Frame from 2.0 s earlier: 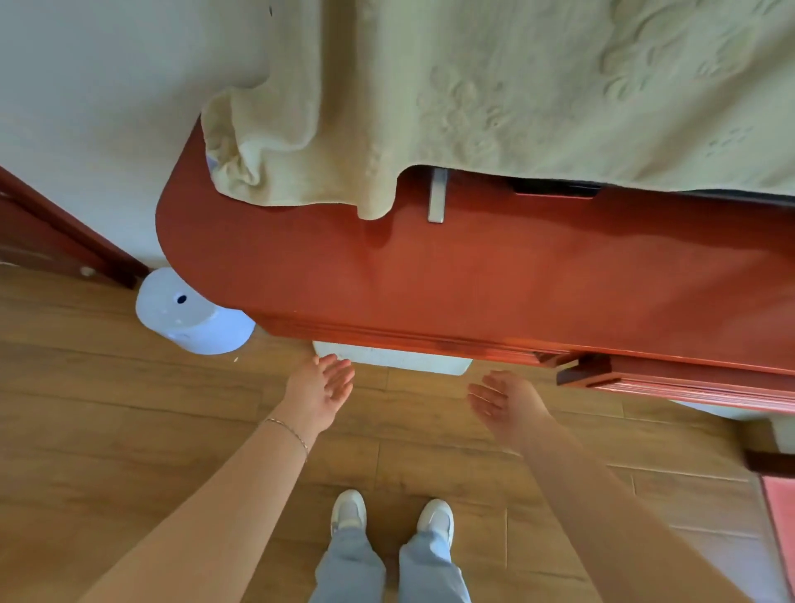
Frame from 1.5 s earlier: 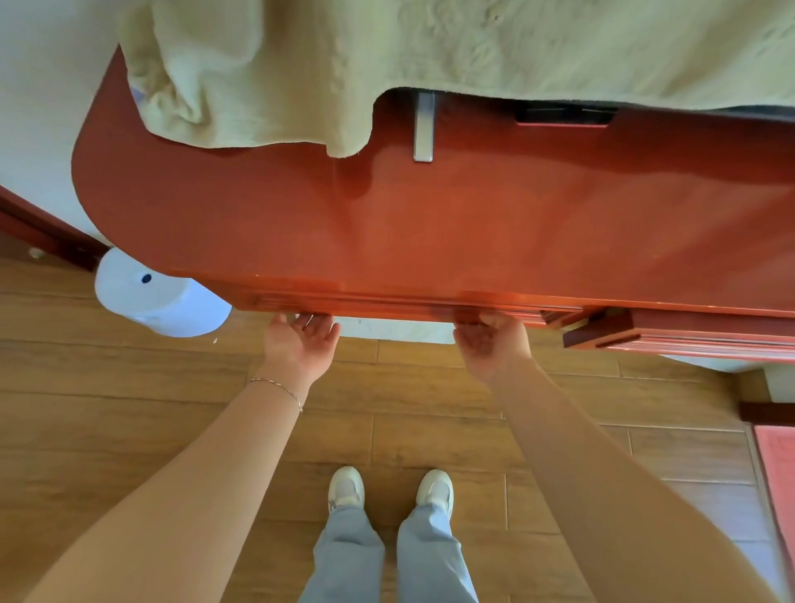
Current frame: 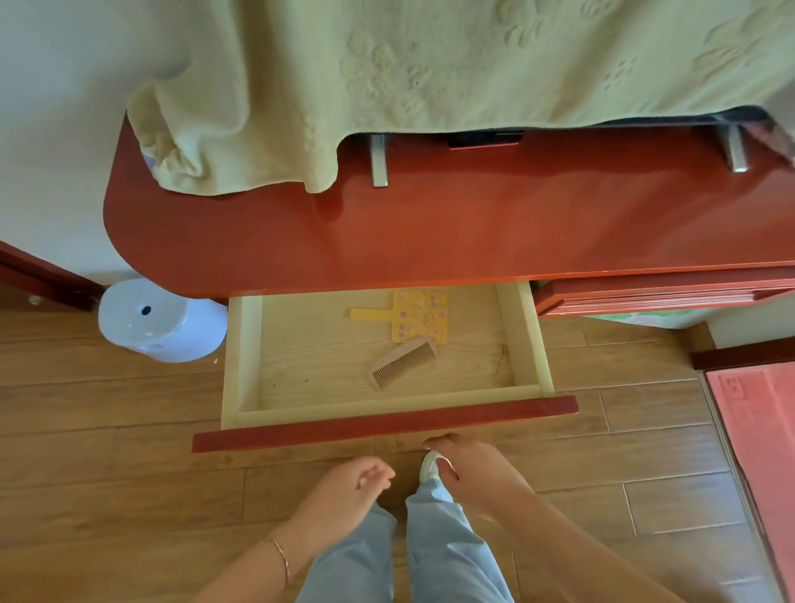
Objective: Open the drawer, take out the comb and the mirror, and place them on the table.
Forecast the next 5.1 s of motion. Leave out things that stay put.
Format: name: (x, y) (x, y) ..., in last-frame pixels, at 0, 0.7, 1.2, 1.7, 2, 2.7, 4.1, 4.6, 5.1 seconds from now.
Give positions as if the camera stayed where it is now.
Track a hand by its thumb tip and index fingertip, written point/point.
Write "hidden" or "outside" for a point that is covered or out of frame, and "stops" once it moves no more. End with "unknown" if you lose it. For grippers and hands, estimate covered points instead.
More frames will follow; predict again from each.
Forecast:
yellow hand mirror: (414, 316) (414, 316) (411, 317) (406, 321) (411, 321) (465, 251) (428, 196) stops
cream comb: (404, 362) (404, 362) (396, 370) (398, 372) (401, 373) (517, 211) (481, 214) stops
left hand: (389, 470)/(399, 485) (367, 321)/(370, 303) (358, 329)/(366, 315) (353, 337)/(360, 324) (372, 343)/(373, 349) (422, 289)/(437, 286) (431, 232)/(413, 215) (428, 274)/(413, 242) (391, 436)/(386, 334)
right hand: (440, 452)/(421, 438) (420, 356)/(405, 332) (420, 353)/(408, 337) (425, 361)/(421, 344) (425, 363)/(422, 357) (525, 237)/(514, 221) (495, 222)/(497, 206) (448, 305)/(445, 259) (419, 433)/(407, 336)

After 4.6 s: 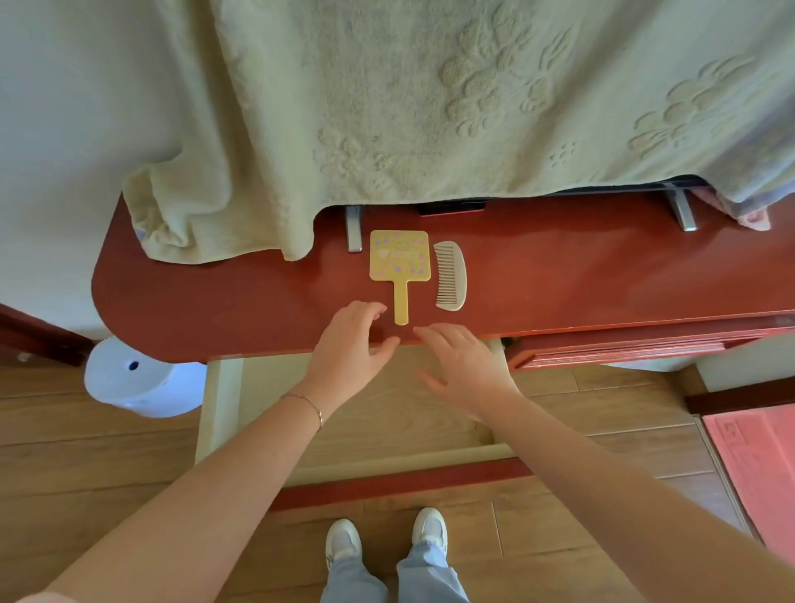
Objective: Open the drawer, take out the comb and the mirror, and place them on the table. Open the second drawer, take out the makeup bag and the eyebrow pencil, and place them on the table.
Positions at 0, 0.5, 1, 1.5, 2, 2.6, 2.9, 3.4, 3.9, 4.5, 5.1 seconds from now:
red-fronted wooden drawer: (379, 435) (368, 425) (368, 413) (363, 381) (357, 361) (374, 362) stops
left hand: (398, 336)/(384, 305) (362, 504)/(357, 396) (348, 487)/(343, 383) (339, 410)/(331, 331) (321, 357)/(317, 298) (397, 380)/(397, 317) (501, 419)/(516, 351) (615, 457)/(635, 396) (652, 402)/(657, 342) (642, 331)/(630, 279) (638, 348)/(608, 309)
right hand: (418, 366)/(414, 320) (391, 499)/(378, 398) (401, 471)/(392, 377) (393, 391)/(387, 320) (397, 341)/(390, 288) (499, 401)/(513, 344) (611, 454)/(652, 399) (754, 548)/outside outside (760, 347)/(748, 295) (745, 325)/(729, 280)

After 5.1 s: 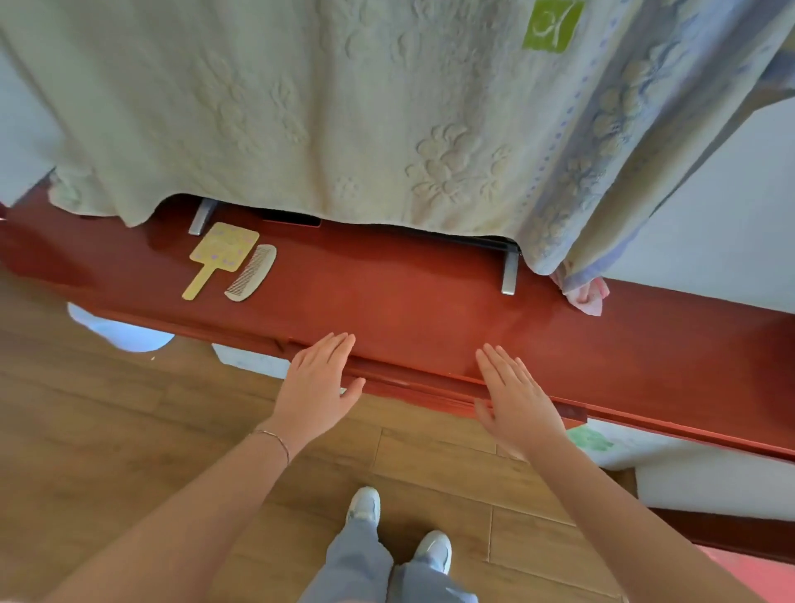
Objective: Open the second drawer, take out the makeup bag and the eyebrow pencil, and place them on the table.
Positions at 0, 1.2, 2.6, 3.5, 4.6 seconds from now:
red-fronted wooden drawer: (422, 389) (425, 389) (415, 439) (412, 450) (412, 450)
left hand: (361, 379)/(351, 336) (327, 380)/(350, 386) (306, 468)/(332, 472) (424, 446)/(438, 472) (382, 417)/(385, 408)
right hand: (475, 390)/(479, 342) (498, 439)/(494, 427) (480, 525)/(481, 506) (450, 478)/(434, 462) (498, 442)/(496, 428)

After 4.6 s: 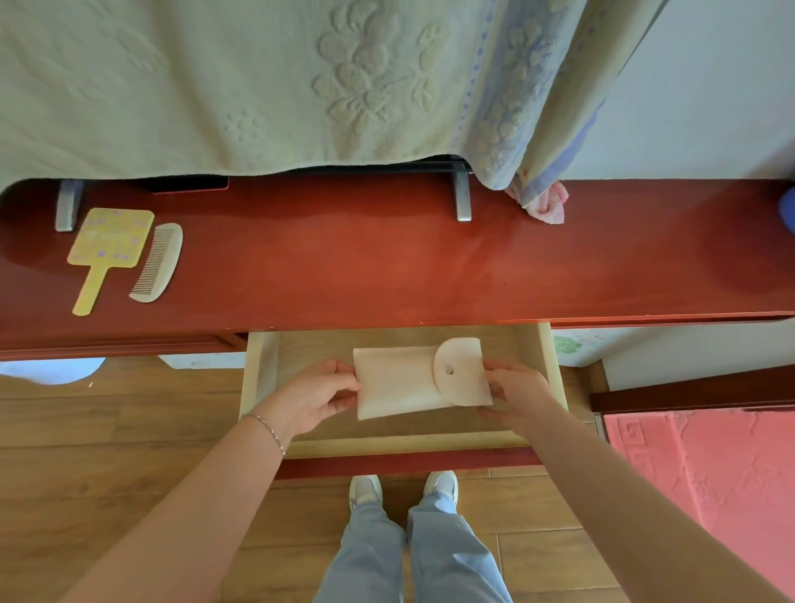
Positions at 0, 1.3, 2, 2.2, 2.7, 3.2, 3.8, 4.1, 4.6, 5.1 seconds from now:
cream makeup bag with snap flap: (422, 378) (257, 248) (255, 254) stops
dark brown eyebrow pencil: (431, 393) (431, 393) (431, 393) (431, 393) (440, 393) (435, 392) (361, 229) (336, 240) (330, 250) (328, 251)
thin silver eyebrow pencil: (458, 386) (458, 386) (458, 386) (458, 386) (454, 387) (450, 387) (410, 265) (362, 237) (355, 248) (353, 249)
left hand: (360, 388)/(361, 378) (224, 247)/(231, 244) (229, 258)/(218, 236) (350, 320)/(358, 299) (435, 390)/(430, 380) (420, 392)/(426, 380) (359, 252)/(356, 250) (339, 242)/(331, 243) (334, 251)/(320, 255) (380, 340)/(365, 289)
right hand: (485, 379)/(480, 366) (284, 253)/(282, 247) (345, 259)/(339, 263) (437, 313)/(426, 311) (488, 385)/(468, 375) (482, 381)/(473, 376) (421, 302)/(418, 299) (367, 262)/(370, 273) (362, 268)/(363, 273) (394, 322)/(404, 274)

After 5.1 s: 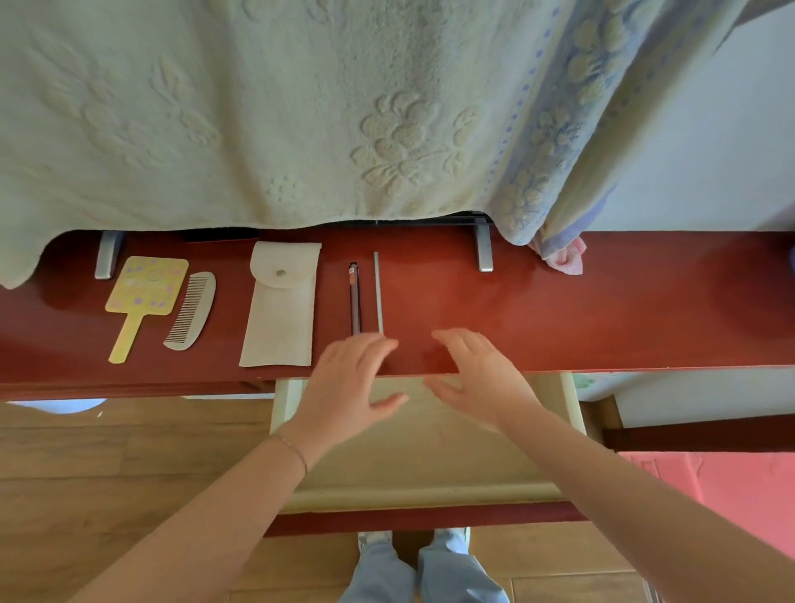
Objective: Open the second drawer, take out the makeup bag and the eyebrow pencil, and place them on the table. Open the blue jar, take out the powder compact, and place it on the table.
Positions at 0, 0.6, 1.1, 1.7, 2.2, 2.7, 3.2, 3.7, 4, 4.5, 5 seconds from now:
red-fronted wooden drawer: (425, 458) (426, 453) (422, 404) (424, 384) (563, 397) hidden hidden hidden hidden hidden hidden
left hand: (409, 393)/(393, 341) (380, 532)/(395, 426) (359, 422)/(365, 360) (370, 395)/(377, 361) (578, 404)/(590, 364) (788, 435)/(782, 390) outside outside outside outside outside
right hand: (423, 376)/(431, 326) (504, 530)/(494, 419) (489, 411)/(507, 334) (484, 375)/(499, 316) (712, 475)/(755, 424) outside outside outside outside outside outside

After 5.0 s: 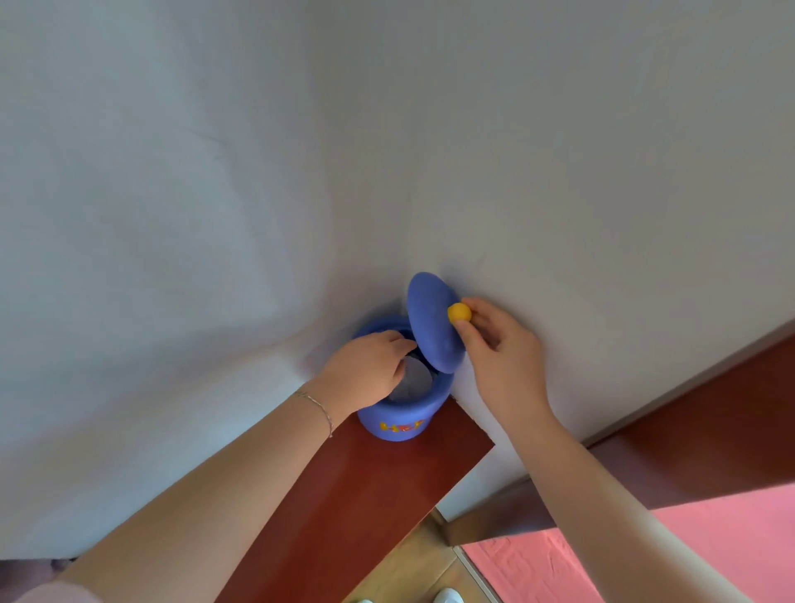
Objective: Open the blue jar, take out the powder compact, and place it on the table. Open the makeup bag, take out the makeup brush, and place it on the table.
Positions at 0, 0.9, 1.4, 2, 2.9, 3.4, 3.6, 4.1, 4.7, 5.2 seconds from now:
blue jar lid with yellow knob: (436, 322) (437, 337) (413, 332) (390, 364) (391, 364) (397, 363) (397, 363) (397, 363) hidden hidden
round white powder compact: (411, 380) (414, 382) (368, 350) (285, 426) (261, 507) (269, 495) stops
left hand: (404, 354)/(415, 341) (410, 357)/(408, 372) (349, 327)/(363, 314) (251, 405)/(260, 390) (225, 491)/(233, 474) (264, 471)/(263, 458) (269, 478)/(264, 458) outside/(109, 573) outside unknown
right hand: (456, 312)/(450, 304) (456, 327)/(454, 317) (430, 319)/(427, 306) (400, 349)/(399, 348) (402, 352)/(398, 340) (391, 409)/(388, 369) (362, 492)/(355, 442) (240, 555)/(229, 484) outside outside

